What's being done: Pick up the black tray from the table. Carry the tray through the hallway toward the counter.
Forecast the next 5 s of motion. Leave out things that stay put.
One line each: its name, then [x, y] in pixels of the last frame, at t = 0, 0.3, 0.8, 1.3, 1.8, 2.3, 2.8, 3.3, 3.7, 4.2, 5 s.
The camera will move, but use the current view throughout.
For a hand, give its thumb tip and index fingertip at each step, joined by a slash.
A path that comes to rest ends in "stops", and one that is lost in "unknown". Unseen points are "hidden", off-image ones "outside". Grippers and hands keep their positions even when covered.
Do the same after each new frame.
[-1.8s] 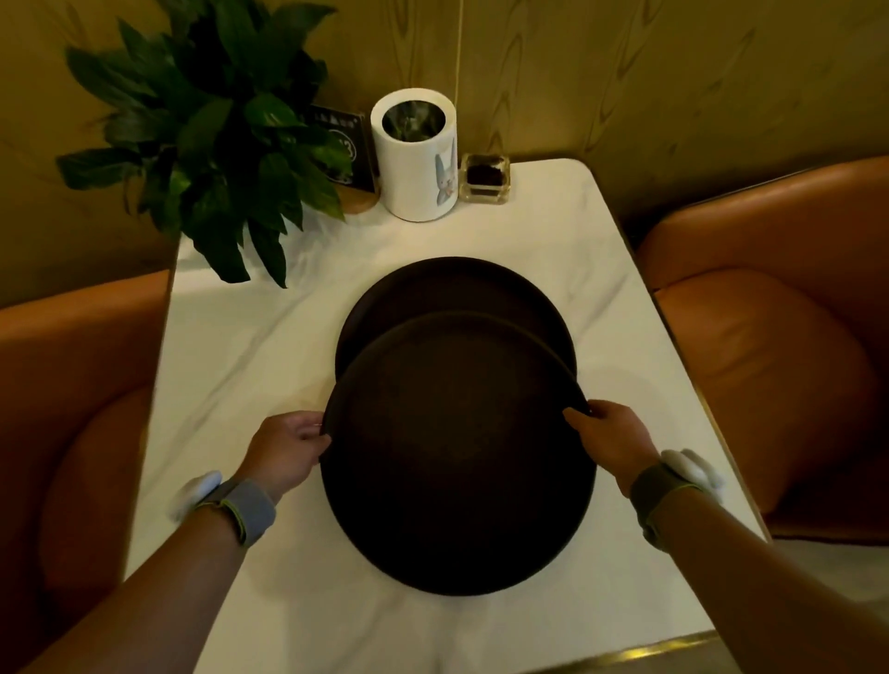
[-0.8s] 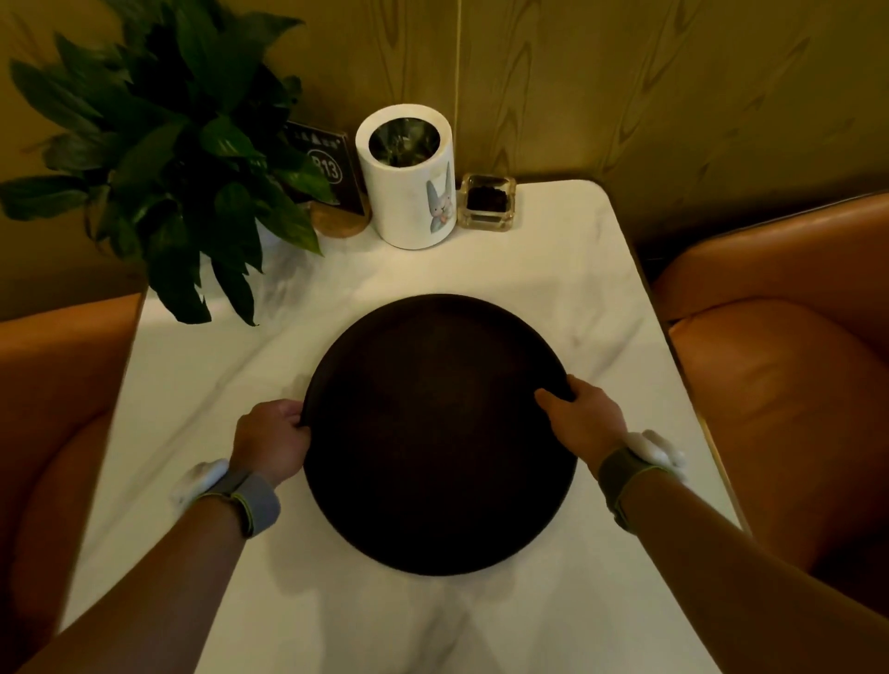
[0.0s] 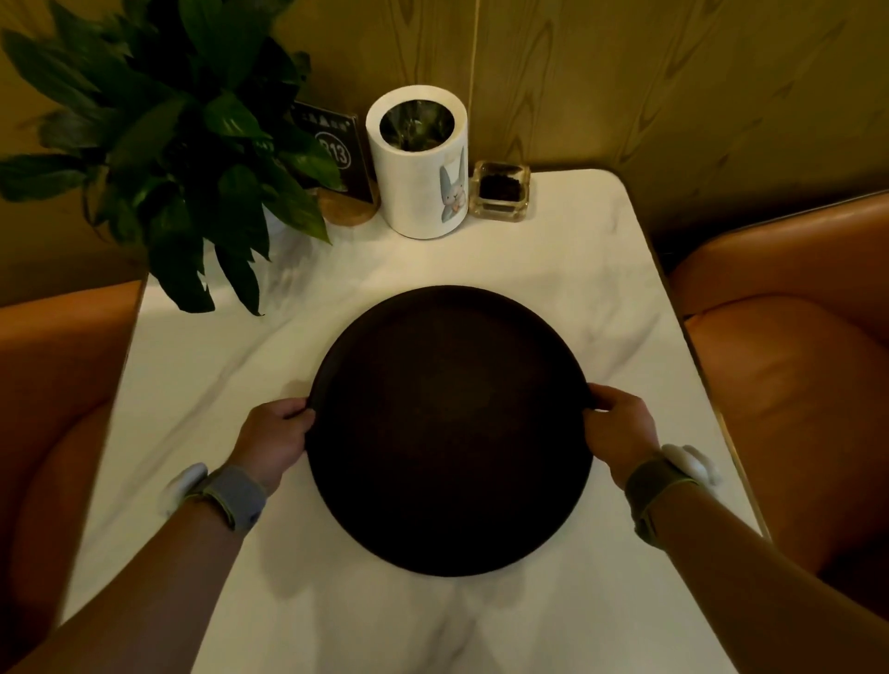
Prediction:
round black serving tray: [449, 429] [441, 427] [404, 409] [307, 341] outside hidden hidden hidden hidden hidden hidden
left hand: [313, 415]/[322, 407] [299, 408]/[313, 404] [200, 377]/[228, 378] outside unknown
right hand: [586, 418]/[577, 388] [589, 415]/[578, 383] [606, 372]/[602, 335] [676, 266]/[661, 210] unknown

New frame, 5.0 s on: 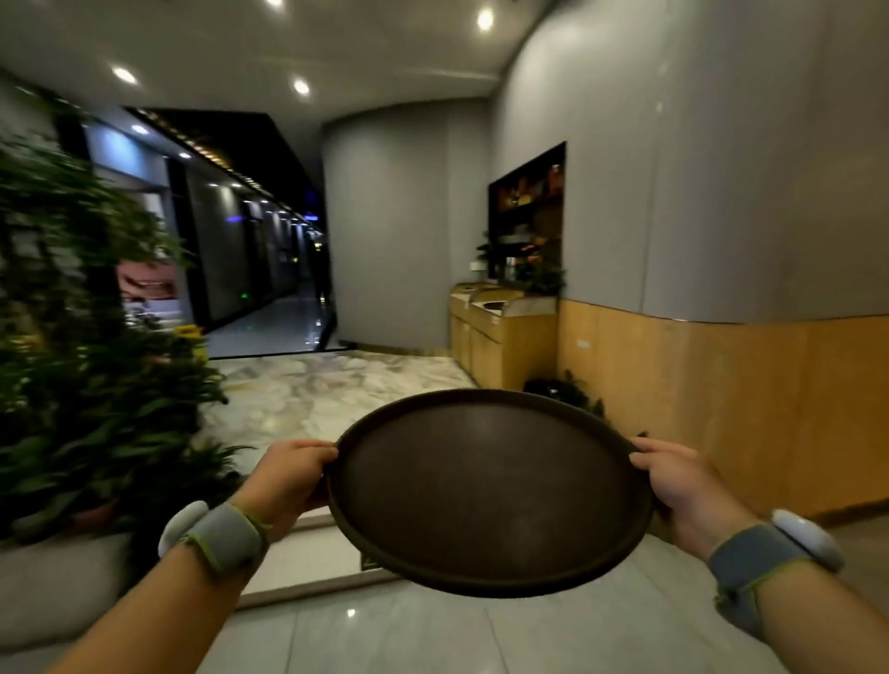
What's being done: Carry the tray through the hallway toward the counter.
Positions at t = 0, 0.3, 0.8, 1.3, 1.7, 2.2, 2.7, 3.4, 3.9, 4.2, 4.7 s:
round black serving tray: [489, 491] [412, 475] [364, 434] [393, 371] [389, 345] [398, 316] [404, 289] [396, 267] [410, 256] [423, 253] [459, 251]
left hand: [331, 458]/[353, 460] [261, 454]/[284, 451] [258, 412]/[273, 413] [324, 359]/[333, 360] [338, 337]/[345, 337] [362, 308]/[367, 308] [373, 281]/[377, 282] [370, 260]/[374, 259] [386, 249]/[388, 249] [402, 248]/[404, 249] [446, 245]/[449, 246]
right hand: [636, 459]/[624, 440] [540, 438]/[533, 423] [463, 409]/[461, 398] [456, 348]/[455, 344] [438, 332]/[438, 329] [436, 306]/[434, 305] [434, 281]/[435, 280] [423, 263]/[423, 262] [434, 252]/[435, 251] [445, 249]/[446, 248] [475, 248]/[480, 247]

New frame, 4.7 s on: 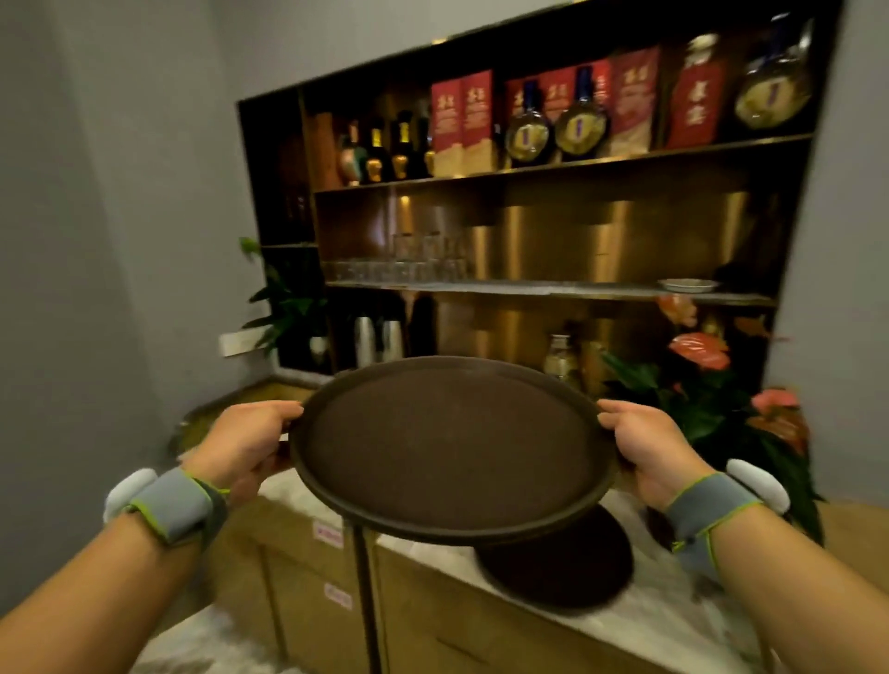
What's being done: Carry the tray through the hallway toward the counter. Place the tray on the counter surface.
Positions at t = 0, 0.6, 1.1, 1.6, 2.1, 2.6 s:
round black serving tray: [453, 449] [538, 428] [535, 479] [540, 523] [545, 533] [545, 534]
left hand: [303, 408]/[323, 408] [444, 396]/[456, 392] [465, 446]/[473, 443] [473, 499]/[480, 495] [477, 510]/[485, 505] [480, 511]/[483, 505]
right hand: [601, 419]/[593, 400] [646, 423]/[646, 410] [611, 474]/[628, 476] [613, 523]/[615, 516] [616, 537]/[622, 533] [608, 534]/[632, 540]

